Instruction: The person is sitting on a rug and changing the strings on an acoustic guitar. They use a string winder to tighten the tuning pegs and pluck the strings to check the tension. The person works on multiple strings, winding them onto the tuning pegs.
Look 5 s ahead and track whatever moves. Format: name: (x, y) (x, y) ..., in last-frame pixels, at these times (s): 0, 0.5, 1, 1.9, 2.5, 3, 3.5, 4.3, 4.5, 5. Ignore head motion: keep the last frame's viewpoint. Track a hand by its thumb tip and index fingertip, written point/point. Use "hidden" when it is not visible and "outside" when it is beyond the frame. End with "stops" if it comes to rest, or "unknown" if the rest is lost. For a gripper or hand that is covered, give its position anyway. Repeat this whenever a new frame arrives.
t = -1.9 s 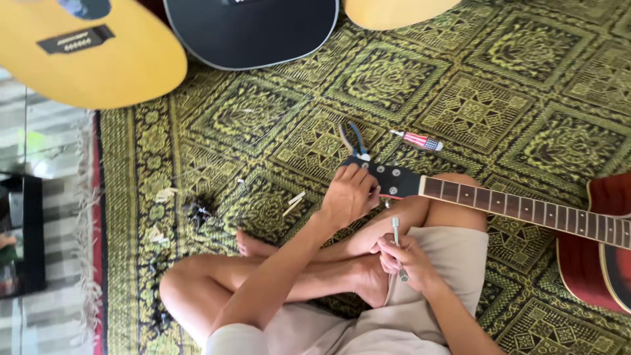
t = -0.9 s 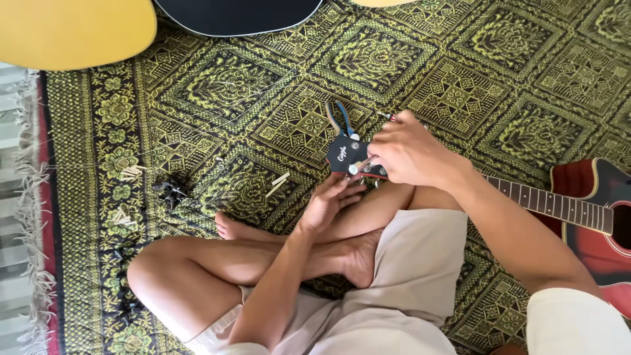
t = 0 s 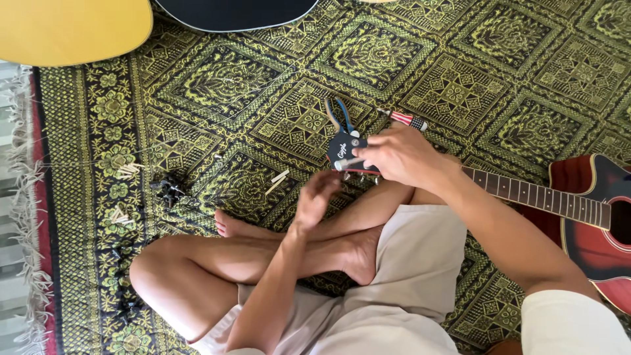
red sunburst acoustic guitar: (545, 199) (528, 193) (535, 196) stops
left hand: (339, 181)/(336, 170) (363, 171)/(357, 164) (374, 165)/(364, 163) (358, 171)/(356, 161) (370, 166)/(364, 159) (370, 163)/(366, 160) (370, 163)/(368, 157) (386, 168)/(357, 134) (389, 168)/(363, 132) (378, 183)/(370, 132)
right hand: (371, 159)/(362, 161) (368, 159)/(372, 161) (385, 127)/(374, 119) (366, 164)/(367, 159) (363, 164)/(375, 160) (365, 165)/(375, 165) stops

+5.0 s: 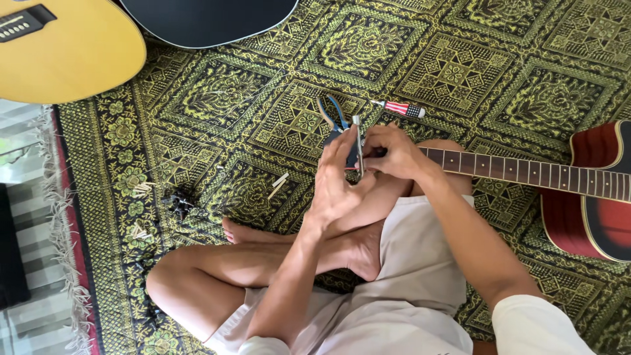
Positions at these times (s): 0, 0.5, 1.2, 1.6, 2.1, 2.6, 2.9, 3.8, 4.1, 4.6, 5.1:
left hand: (368, 178)/(354, 128) (366, 176)/(357, 129) (358, 183)/(336, 157) (350, 179)/(328, 156) (342, 175)/(328, 160) (335, 170)/(325, 157) (334, 168)/(324, 155) (328, 160)/(319, 157) (327, 157)/(319, 155) (327, 154)/(319, 150) (327, 149)/(319, 150)
right hand: (358, 165)/(366, 160) (352, 122)/(350, 122) (356, 129)/(357, 118) (363, 125)/(363, 117) (371, 126)/(372, 117) (378, 129)/(380, 123) (380, 131)/(382, 125) (386, 142)/(390, 134) (388, 144)/(392, 138) (385, 149)/(391, 142) (387, 154)/(392, 146)

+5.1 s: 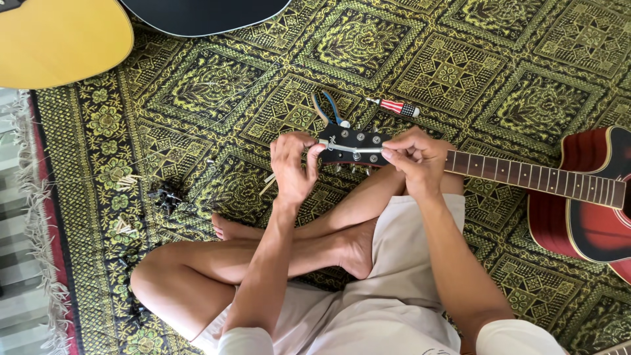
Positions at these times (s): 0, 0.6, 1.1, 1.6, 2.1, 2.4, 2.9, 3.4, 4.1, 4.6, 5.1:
silver socket wrench: (354, 150) (354, 149) (353, 151) (348, 148) (345, 146) (346, 144) (345, 146) (343, 146) (340, 143) (348, 129) (352, 151)
left hand: (324, 145)/(315, 146) (323, 140)/(316, 144) (319, 141)/(316, 138) (318, 136)/(330, 130) (306, 136)/(327, 126) (306, 132)/(330, 124) (308, 128)/(333, 120) (310, 124)/(337, 117) (314, 115)/(340, 117) (320, 115)/(344, 112) (328, 160)/(335, 148)
right hand: (383, 152)/(389, 144) (382, 156)/(387, 149) (388, 131)/(381, 123) (349, 118)/(336, 121) (381, 126)/(347, 149) (372, 133)/(348, 158) (359, 144)/(346, 168) (346, 145)/(356, 179) (334, 149)/(348, 176) (391, 125)/(399, 156) (364, 78)/(368, 116)

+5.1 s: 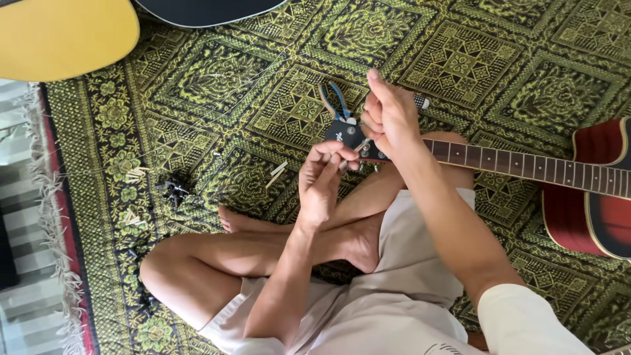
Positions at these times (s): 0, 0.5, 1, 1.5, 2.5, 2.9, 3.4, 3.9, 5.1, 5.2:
silver socket wrench: (361, 147) (363, 150) (363, 146) (365, 145) (369, 146) (379, 138) (386, 152) (365, 156) (370, 161) (372, 159)
red sunburst acoustic guitar: (537, 168) (537, 168) (537, 168) (537, 168) (537, 168) (537, 168) (537, 168) (566, 176) (591, 164) (584, 156)
left hand: (336, 156)/(343, 143) (339, 160)/(346, 149) (347, 159)/(356, 147) (357, 157)/(375, 156) (356, 133)/(370, 160) (336, 116)/(349, 156) (312, 130)/(313, 128) (348, 133)/(354, 133) (353, 146)/(355, 148) (353, 147)/(356, 150)
right hand: (374, 71)/(377, 111) (366, 77)/(369, 114) (343, 82)/(350, 113) (338, 95)/(347, 126) (360, 86)/(371, 118) (364, 114)/(365, 127) (395, 160)/(398, 157) (376, 153)/(374, 148) (370, 171)/(373, 168) (368, 172)/(373, 162)

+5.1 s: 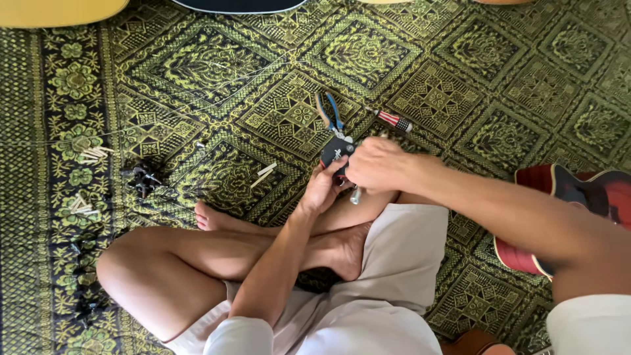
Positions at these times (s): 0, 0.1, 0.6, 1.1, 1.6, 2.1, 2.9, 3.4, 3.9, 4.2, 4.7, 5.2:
red sunburst acoustic guitar: (552, 192) (548, 185) (533, 180) (535, 187) (525, 203) (520, 206) (536, 204) (540, 202) (540, 204) (539, 204) (541, 202) (533, 203)
left hand: (348, 155)/(347, 157) (348, 156)/(347, 159) (347, 154)/(347, 163) (346, 156)/(345, 164) (346, 155)/(344, 163) (343, 154)/(343, 158) (339, 142)/(342, 133) (346, 150)/(347, 137) (345, 146)/(346, 136) stops
right hand: (364, 180)/(368, 177) (363, 181)/(369, 172) (361, 172)/(370, 173) (362, 178)/(368, 174) (361, 180)/(364, 172) (354, 175)/(355, 172) (352, 168)/(352, 164) (344, 155)/(355, 164) (354, 170)/(358, 167) (350, 181)/(352, 163) (367, 168)/(361, 170) (359, 171)/(359, 171)

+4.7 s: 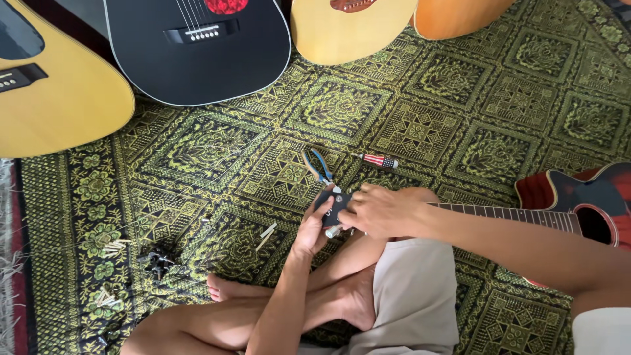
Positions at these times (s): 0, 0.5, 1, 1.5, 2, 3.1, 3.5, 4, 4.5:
silver socket wrench: (349, 220) (347, 222) (344, 221) (345, 219) (343, 216) (355, 209) (352, 212) stops
red sunburst acoustic guitar: (528, 217) (521, 220) (519, 220) (520, 220) (520, 220) (523, 219) (522, 215) (536, 209) (540, 190)
left hand: (333, 195)/(334, 185) (332, 193)/(333, 186) (332, 194)/(332, 187) (331, 194)/(332, 188) (331, 194)/(332, 188) (331, 192)/(333, 192) (331, 193)/(333, 194) (331, 195)/(333, 196) (340, 210)/(331, 197)
right hand: (354, 214)/(349, 217) (346, 218)/(348, 218) (348, 217)/(349, 219) (346, 217)/(348, 218) (347, 217)/(347, 216) (370, 209)/(357, 213) (363, 213)/(356, 216) (352, 217)/(348, 217) (349, 215)/(355, 218)

